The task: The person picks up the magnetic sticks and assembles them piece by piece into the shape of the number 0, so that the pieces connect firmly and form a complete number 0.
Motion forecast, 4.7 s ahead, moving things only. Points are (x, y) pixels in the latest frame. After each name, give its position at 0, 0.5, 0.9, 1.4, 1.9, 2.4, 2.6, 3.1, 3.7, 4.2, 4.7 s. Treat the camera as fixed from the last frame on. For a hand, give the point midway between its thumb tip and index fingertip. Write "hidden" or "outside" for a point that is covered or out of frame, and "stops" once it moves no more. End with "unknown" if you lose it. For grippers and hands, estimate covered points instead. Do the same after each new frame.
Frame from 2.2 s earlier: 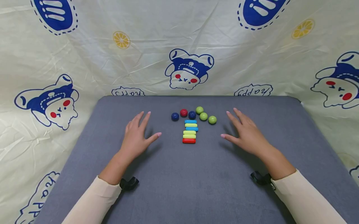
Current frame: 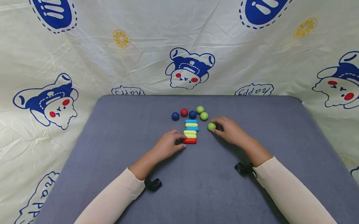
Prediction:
green magnetic ball: (211, 127) (211, 134) (209, 139) (205, 145) (202, 147) stops
left hand: (193, 142) (192, 143) (191, 144) (192, 146) (192, 146) (193, 147) (192, 146) (192, 146) (190, 139) (179, 121) (180, 115)
right hand: (218, 126) (216, 133) (215, 138) (211, 144) (208, 146) stops

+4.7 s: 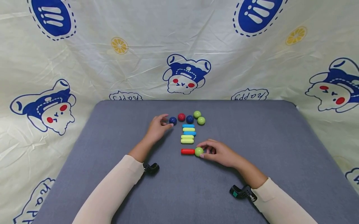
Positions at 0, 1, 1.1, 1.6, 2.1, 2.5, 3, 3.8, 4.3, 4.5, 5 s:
dark blue magnetic ball: (173, 121) (173, 124) (173, 125) (172, 133) (173, 138) (174, 143) (175, 148) (177, 150) stops
left hand: (177, 119) (179, 123) (180, 124) (180, 132) (181, 137) (182, 142) (183, 147) (184, 149) (185, 147) (186, 144) (191, 140)

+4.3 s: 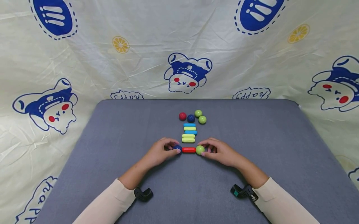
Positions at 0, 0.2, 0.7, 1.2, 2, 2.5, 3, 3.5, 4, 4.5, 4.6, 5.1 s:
yellow-green magnetic stick: (188, 140) (188, 140) (188, 140) (189, 141) (186, 140) (178, 139) (169, 145) (168, 150) (172, 152) (176, 154) (177, 155) (178, 157)
left hand: (186, 147) (187, 143) (192, 139) (193, 141) (190, 140) (182, 140) (173, 145) (171, 151) (176, 153) (184, 154) (184, 155) (182, 147)

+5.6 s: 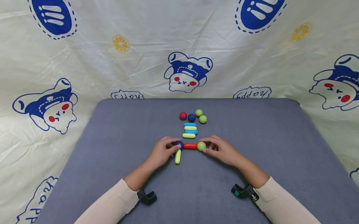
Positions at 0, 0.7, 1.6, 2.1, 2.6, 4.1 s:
green magnetic ball: (203, 119) (203, 119) (203, 119) (203, 119) (204, 120) (189, 153)
right hand: (207, 145) (209, 139) (211, 119) (210, 118) (210, 119) (196, 153)

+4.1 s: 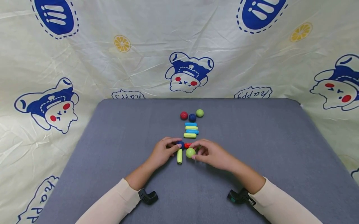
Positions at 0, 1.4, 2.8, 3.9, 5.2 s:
green magnetic ball: (191, 153) (180, 168) stops
left hand: (188, 142) (188, 142) (188, 142) (187, 137) (190, 135)
right hand: (197, 152) (186, 166) (189, 160) (204, 143) (202, 145)

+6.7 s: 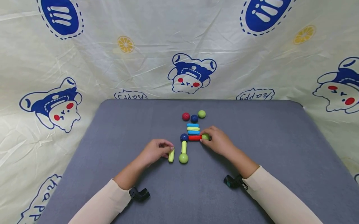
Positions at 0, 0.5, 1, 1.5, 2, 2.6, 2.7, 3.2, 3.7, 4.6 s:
yellow-green magnetic stick: (171, 155) (177, 173) (182, 171) stops
left hand: (180, 147) (185, 159) (189, 157) (190, 159) (190, 159) (191, 157) stops
right hand: (206, 137) (206, 137) (206, 137) (206, 137) (206, 137) (206, 138) (205, 137) (206, 131) (210, 114) (209, 114)

